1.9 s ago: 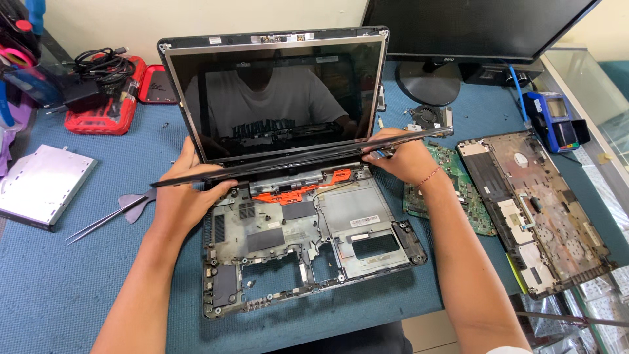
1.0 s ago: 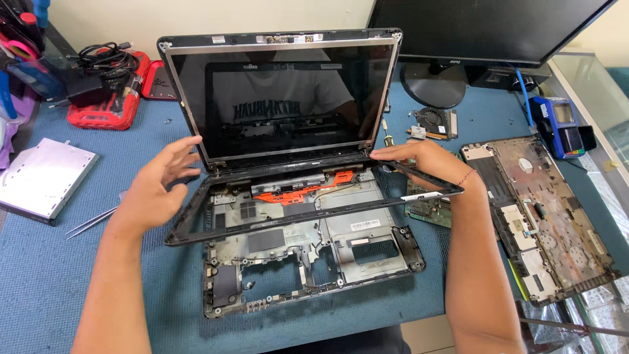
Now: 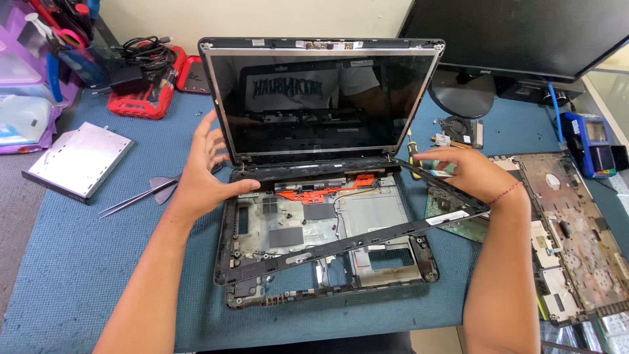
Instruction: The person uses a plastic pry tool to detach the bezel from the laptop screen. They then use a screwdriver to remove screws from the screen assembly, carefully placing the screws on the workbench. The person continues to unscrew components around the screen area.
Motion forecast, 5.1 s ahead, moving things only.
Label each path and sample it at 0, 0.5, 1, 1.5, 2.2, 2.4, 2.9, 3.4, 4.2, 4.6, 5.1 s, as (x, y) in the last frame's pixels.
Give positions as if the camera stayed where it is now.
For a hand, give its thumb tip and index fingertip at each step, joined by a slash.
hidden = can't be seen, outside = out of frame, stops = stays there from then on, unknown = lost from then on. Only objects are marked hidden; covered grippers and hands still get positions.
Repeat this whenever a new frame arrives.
disassembled laptop with screen: (319, 172) (322, 176) (321, 175) (321, 174) (323, 175) (322, 173) (321, 172) (321, 171) (320, 172) (326, 179) (339, 182)
yellow and black screwdriver: (414, 157) (414, 157) (414, 157) (420, 146) (441, 138) (437, 140) (431, 142) (433, 141) (456, 140) (477, 119) (500, 119)
left hand: (257, 184)/(215, 111) (260, 188)/(215, 113) (259, 187)/(214, 113) (259, 185)/(214, 113) (258, 183)/(215, 114) (257, 183)/(214, 114) (257, 184)/(213, 114) (258, 183)/(214, 113) (254, 179)/(216, 116) (259, 163)/(214, 75) (328, 75)/(318, 56)
right hand: (450, 176)/(413, 159) (433, 166)/(426, 155) (422, 171)/(412, 165) (411, 155)/(423, 134) (434, 140)/(428, 123) (426, 141)/(419, 128) (425, 142)/(419, 136) (427, 141)/(424, 140) (447, 142)/(441, 124) (463, 124)/(465, 98) (465, 132)/(481, 95)

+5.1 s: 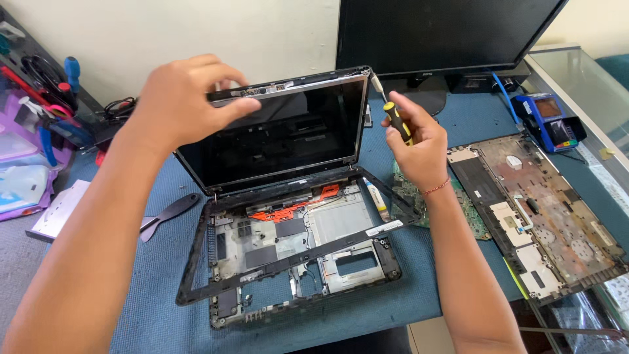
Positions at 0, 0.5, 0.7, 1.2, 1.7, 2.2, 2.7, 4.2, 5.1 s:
black plastic screen bezel: (290, 228) (289, 211) (297, 235) (293, 213) (295, 221) (288, 224) (291, 226) (295, 218) (294, 220)
yellow and black screwdriver: (392, 113) (408, 116) (408, 114) (408, 114) (406, 115) (398, 104) (391, 101) (386, 93) (382, 90)
left hand: (253, 103)/(244, 89) (322, 95)/(338, 62) (323, 94)/(351, 61) (324, 94)/(350, 62) (324, 95)/(354, 62) (345, 102)/(359, 62) (348, 116)/(355, 65) (347, 103)/(352, 58) (343, 103)/(351, 57)
right hand: (390, 129)/(391, 95) (402, 117)/(404, 104) (402, 115)/(403, 102) (400, 115)/(402, 102) (400, 115)/(401, 101) (392, 104)/(395, 110) (388, 108)/(395, 103) (372, 99)/(379, 74) (390, 97)/(387, 68)

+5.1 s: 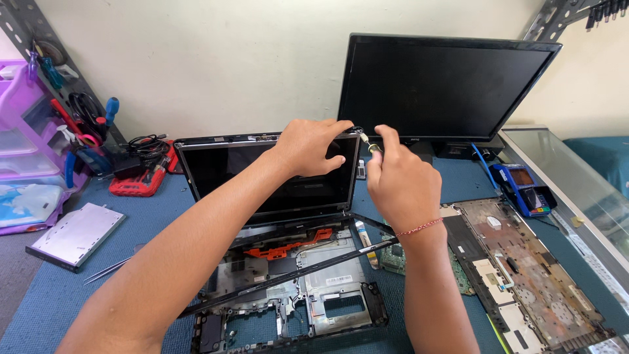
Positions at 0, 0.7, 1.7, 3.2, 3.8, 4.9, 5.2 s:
yellow and black screwdriver: (374, 149) (375, 148) (376, 151) (390, 143) (391, 146) (379, 153) (376, 155)
left hand: (342, 157)/(351, 122) (340, 155)/(350, 122) (342, 157)/(351, 121) (339, 140)/(345, 126) (342, 133)/(342, 133) (323, 146)/(313, 139) (227, 158)/(224, 151)
right hand: (381, 156)/(379, 133) (378, 149)/(379, 129) (374, 166)/(372, 138) (390, 153)/(387, 129) (391, 154)/(386, 128) (386, 162)/(368, 139) (384, 164)/(365, 146)

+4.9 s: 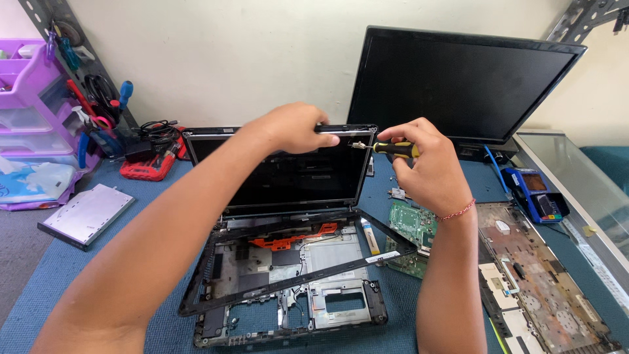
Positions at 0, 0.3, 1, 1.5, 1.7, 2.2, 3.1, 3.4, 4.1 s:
black plastic screen bezel: (295, 256) (292, 247) (248, 262) (240, 246) (240, 245) (255, 247) (242, 245) (251, 244) (210, 251)
disassembled laptop with screen: (289, 222) (289, 224) (273, 235) (257, 220) (253, 220) (252, 221) (246, 220) (248, 221) (239, 220)
yellow and black screwdriver: (391, 148) (388, 150) (218, 166) (200, 155) (199, 153) (208, 157) (191, 149) (192, 151) (145, 160)
left hand: (334, 138)/(325, 132) (238, 146)/(235, 138) (194, 147)/(199, 131) (189, 134)/(190, 119) (189, 136)/(189, 120) (188, 135)/(189, 119) (184, 136)/(188, 118) stops
right hand: (398, 157)/(381, 133) (396, 159)/(378, 140) (227, 185)/(214, 155) (202, 164)/(201, 144) (202, 163)/(201, 142) (202, 168)/(224, 162) (191, 153)/(210, 175) (196, 163)/(204, 145) (153, 184)/(134, 183)

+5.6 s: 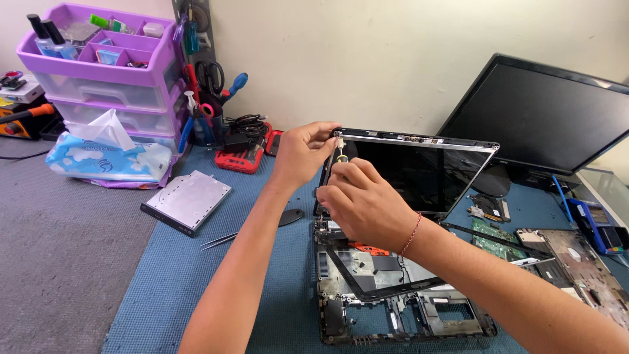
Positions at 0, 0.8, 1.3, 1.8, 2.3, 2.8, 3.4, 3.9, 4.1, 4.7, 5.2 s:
yellow and black screwdriver: (342, 159) (340, 154) (344, 159) (341, 157) (347, 149) (357, 159) (348, 151) (349, 151) (352, 156) (348, 151) (357, 155)
left hand: (334, 141)/(338, 122) (334, 141)/(343, 138) (335, 141)/(343, 136) (336, 143)/(342, 137) (335, 141)/(336, 134) (336, 143)/(334, 129) (336, 142)/(335, 131) (335, 141)/(338, 134) stops
right hand: (327, 198)/(321, 196) (330, 177)/(327, 178) (343, 165)/(328, 157) (320, 175)/(326, 147) (361, 166)/(343, 150) (361, 162)/(340, 150) (354, 165)/(349, 157) (353, 168)/(353, 160) (361, 170)/(342, 167) (356, 169)/(336, 164) (351, 161)/(361, 150)

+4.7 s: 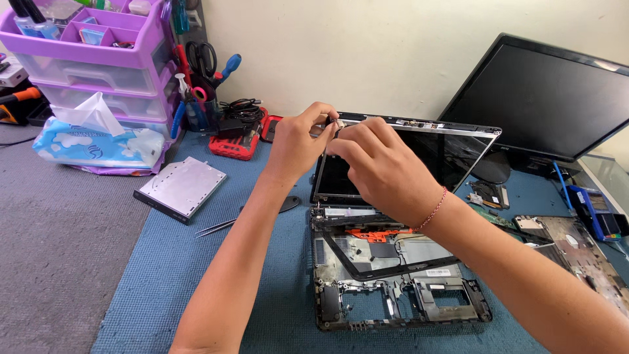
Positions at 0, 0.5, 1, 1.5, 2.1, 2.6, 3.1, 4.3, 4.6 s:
black plastic screen bezel: (413, 243) (414, 246) (414, 246) (415, 248) (412, 247) (414, 248) (410, 248) (397, 206) (399, 188)
yellow and black screwdriver: (346, 136) (355, 140) (366, 142) (376, 144) (382, 149) (380, 161) (378, 166) (341, 195) (363, 113)
left hand: (334, 126)/(336, 119) (334, 126)/(336, 119) (335, 126)/(338, 119) (341, 127)/(344, 124) (347, 140)/(347, 135) (348, 150)/(348, 139) (335, 142)/(339, 102) (321, 170)/(314, 133) (322, 169)/(315, 142)
right hand: (354, 155)/(333, 149) (349, 146)/(359, 134) (379, 150)/(359, 149) (392, 155)/(374, 151) (401, 150)/(378, 159) (394, 164)/(378, 174) (388, 173)/(379, 173) (338, 202)/(338, 195) (360, 123)/(352, 105)

